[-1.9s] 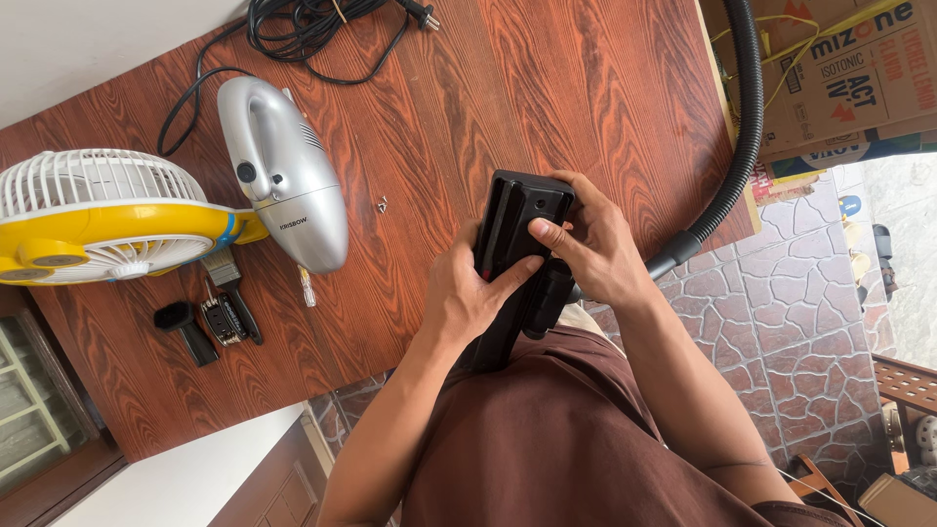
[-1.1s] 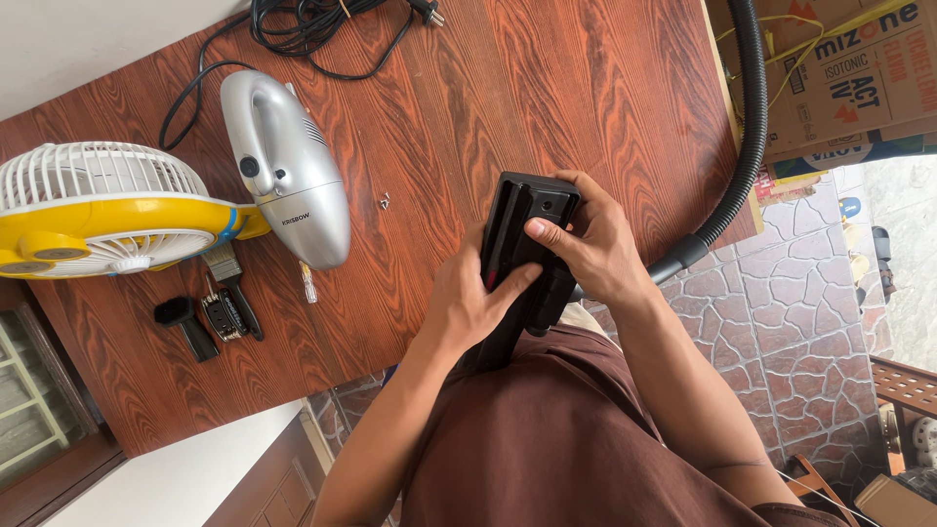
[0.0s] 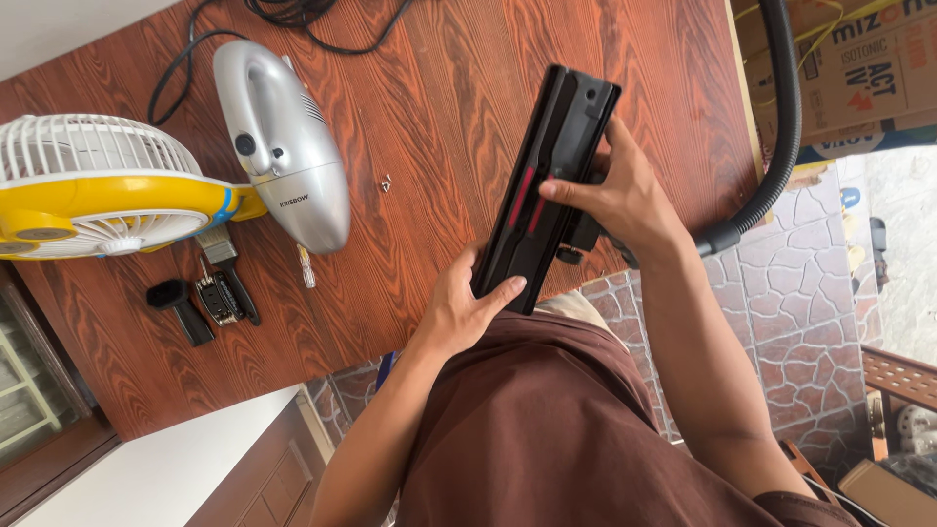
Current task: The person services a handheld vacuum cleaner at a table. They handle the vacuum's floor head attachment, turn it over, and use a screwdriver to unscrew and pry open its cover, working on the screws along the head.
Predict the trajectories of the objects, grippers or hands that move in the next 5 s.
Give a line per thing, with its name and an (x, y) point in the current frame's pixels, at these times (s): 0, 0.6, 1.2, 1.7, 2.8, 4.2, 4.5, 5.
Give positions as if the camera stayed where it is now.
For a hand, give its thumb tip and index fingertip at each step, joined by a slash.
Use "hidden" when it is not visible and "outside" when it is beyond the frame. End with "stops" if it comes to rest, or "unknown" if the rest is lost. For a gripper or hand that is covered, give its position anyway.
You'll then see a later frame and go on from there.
black vacuum floor head with hose: (549, 190) (555, 173) (508, 192) (479, 229) (461, 275) (478, 277) stops
small silver screw: (388, 179) (388, 179) (388, 179) (388, 179) (388, 179) (425, 184) (449, 201) (451, 215)
left hand: (520, 279)/(502, 244) (526, 264)/(510, 228) (494, 269)/(479, 241) (467, 305)/(450, 274) (475, 268)/(453, 250) (486, 249)/(453, 250) stops
right hand: (544, 188)/(579, 119) (556, 162)/(582, 103) (540, 242)/(566, 227) (518, 208)/(548, 161) (489, 253)/(495, 210) (455, 188)/(456, 182) (496, 208)/(499, 203) (497, 224)/(502, 216)

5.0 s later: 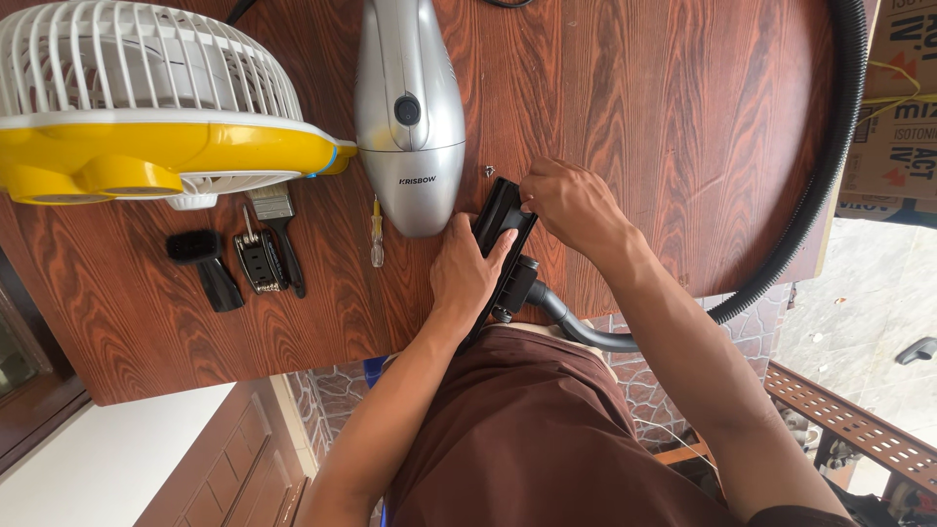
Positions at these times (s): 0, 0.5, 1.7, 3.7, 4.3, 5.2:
black vacuum floor head with hose: (496, 258) (497, 255) (488, 238) (496, 254) (502, 235) (436, 265)
small yellow screwdriver: (376, 233) (376, 233) (376, 233) (376, 233) (402, 184) (512, 245)
small silver screw: (524, 206) hidden hidden (493, 217) (498, 214) (438, 228)
left hand: (513, 233)/(473, 223) (516, 230)/(475, 223) (501, 212)/(462, 205) (505, 233)/(459, 229) (506, 228)/(480, 224) (446, 239)/(402, 222)
right hand: (525, 207)/(533, 201) (525, 195)/(536, 191) (501, 179)/(498, 164) outside (398, 207)/(392, 183) (525, 254)/(529, 239)

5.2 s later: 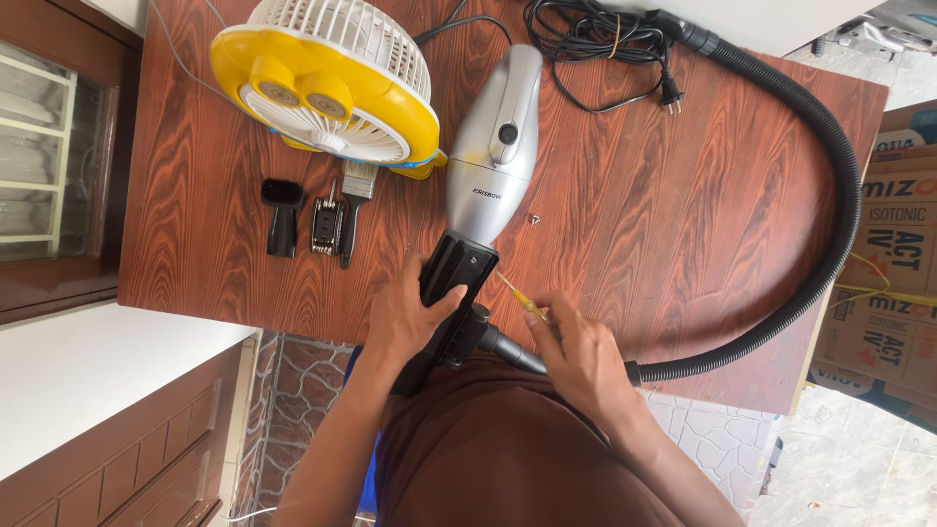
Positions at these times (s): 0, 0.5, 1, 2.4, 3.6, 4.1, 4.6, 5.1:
black vacuum floor head with hose: (447, 307) (468, 307) stops
small yellow screwdriver: (526, 302) (529, 303) (525, 292) (521, 291) (517, 292) (516, 291) (514, 282) (513, 276)
small silver screw: (473, 259) (496, 264) (502, 265) (500, 266) (497, 271) (498, 270) (494, 263) (493, 263)
left hand: (465, 286)/(430, 262) (486, 292)/(456, 268) stops
right hand: (533, 317)/(539, 307) (534, 317)/(535, 293) (529, 305)/(527, 284) (525, 306)/(528, 285) (524, 314)/(531, 302) (526, 318)/(531, 304) (519, 298)/(530, 295) (526, 294)/(531, 300)

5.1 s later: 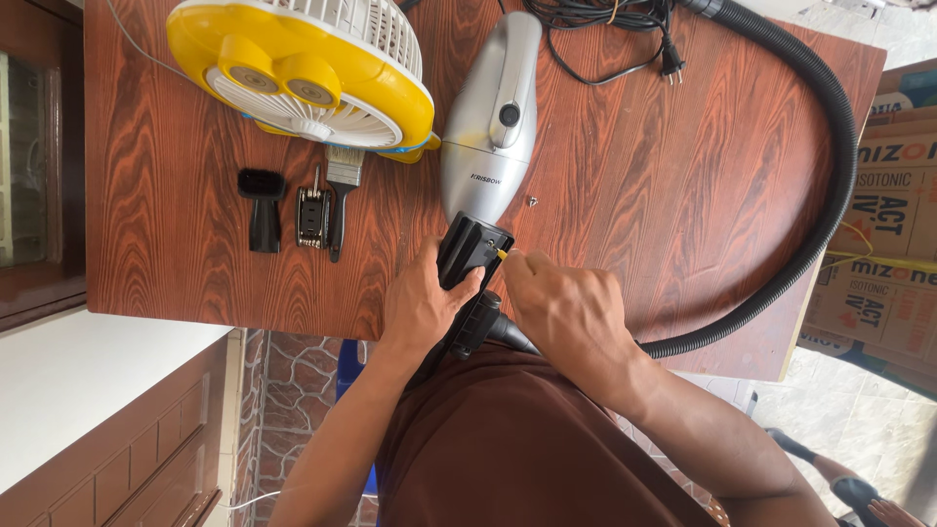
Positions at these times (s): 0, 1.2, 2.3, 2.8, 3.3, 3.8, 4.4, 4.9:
black vacuum floor head with hose: (461, 287) (475, 292) (469, 299) (505, 294) (490, 283) (479, 263) (489, 276) (500, 272)
small yellow screwdriver: (508, 258) (522, 285) (529, 299) (561, 308) (578, 279) (577, 276) (572, 241) (568, 214)
small silver screw: (485, 243) (504, 260) (491, 269) (529, 269) (509, 254) (486, 232) (499, 237) hidden
left hand: (484, 272)/(448, 254) (501, 283)/(458, 267) (492, 285)/(455, 277) (532, 287)/(489, 251) (514, 272)/(473, 240) (495, 243)/(458, 220) (503, 255)/(476, 222) (509, 256)/(482, 228)
right hand: (523, 276)/(528, 282) (529, 315)/(545, 315) (535, 311)/(543, 304) (571, 328)/(574, 315) (586, 292)/(592, 295) (583, 295)/(583, 289) (529, 264)/(562, 246) (519, 238)/(547, 232)

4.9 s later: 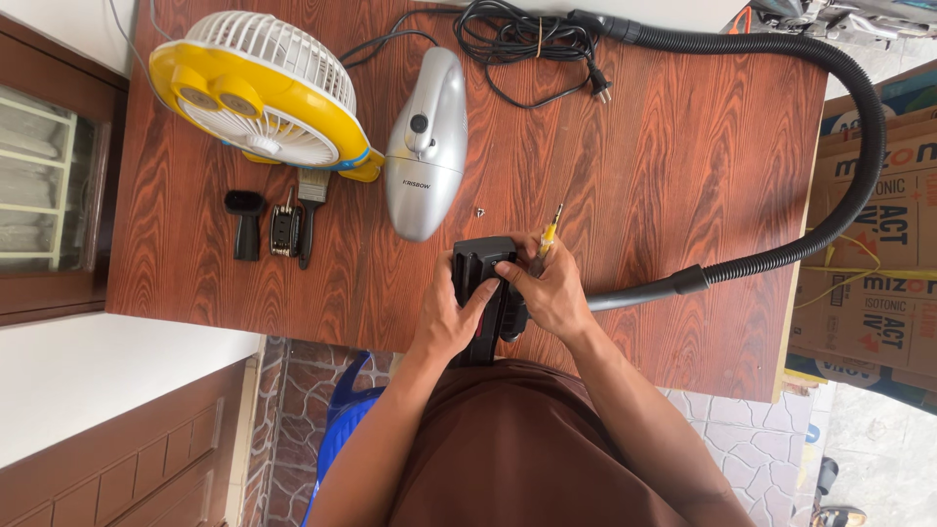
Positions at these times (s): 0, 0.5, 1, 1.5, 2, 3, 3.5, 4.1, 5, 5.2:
black vacuum floor head with hose: (485, 297) (483, 300) (492, 307) (493, 305) (476, 307) (467, 317) (472, 318) (479, 316) stops
small yellow screwdriver: (548, 239) (550, 242) (561, 257) (560, 260) (539, 324) (500, 334) (496, 317) (506, 322) (505, 313) (504, 309)
left hand: (493, 282)/(469, 257) (501, 286)/(474, 259) (505, 296)/(471, 270) (509, 288)/(473, 264) (495, 288)/(466, 248) (484, 304)/(466, 256) (489, 303)/(472, 256) (496, 302)/(479, 255) stops
right hand: (502, 263)/(528, 257) (505, 267)/(534, 259) (511, 285)/(545, 274) (525, 281)/(538, 262) (545, 345)/(551, 321) (497, 351)/(508, 326) (493, 349)/(502, 316) (507, 344)/(521, 324) (505, 344)/(517, 325) (506, 356)/(512, 312)

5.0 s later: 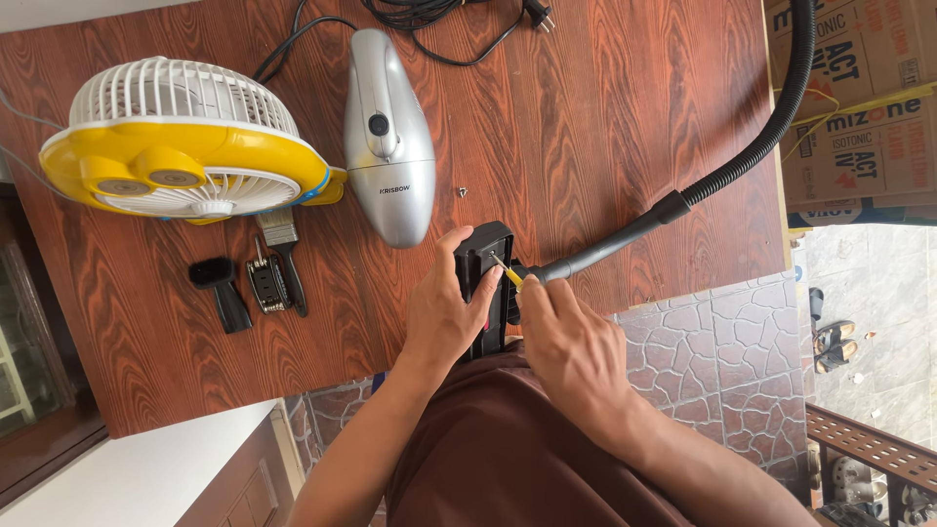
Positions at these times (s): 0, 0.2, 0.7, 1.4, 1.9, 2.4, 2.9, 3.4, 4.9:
small yellow screwdriver: (515, 280) (512, 276) (521, 279) (522, 275) (519, 273) (535, 282) (517, 275) (535, 292) (522, 277)
small silver screw: (492, 255) (493, 252) (504, 255) (502, 253) (505, 252) (505, 251) (507, 255) (515, 263) (510, 257)
left hand: (498, 269)/(466, 229) (500, 268)/(467, 228) (510, 272)/(476, 232) (506, 268)/(473, 227) (507, 270)/(477, 228) (511, 267)/(479, 226) (511, 273)/(479, 234) (516, 275)/(483, 235) (503, 274)/(480, 231)
right hand: (526, 309)/(531, 286) (531, 320)/(522, 276) (529, 303)/(532, 296) (532, 308)/(531, 274) (536, 315)/(518, 266) (538, 298)/(537, 264) (535, 317)/(524, 274) (552, 304)/(535, 282) (536, 320)/(526, 271)

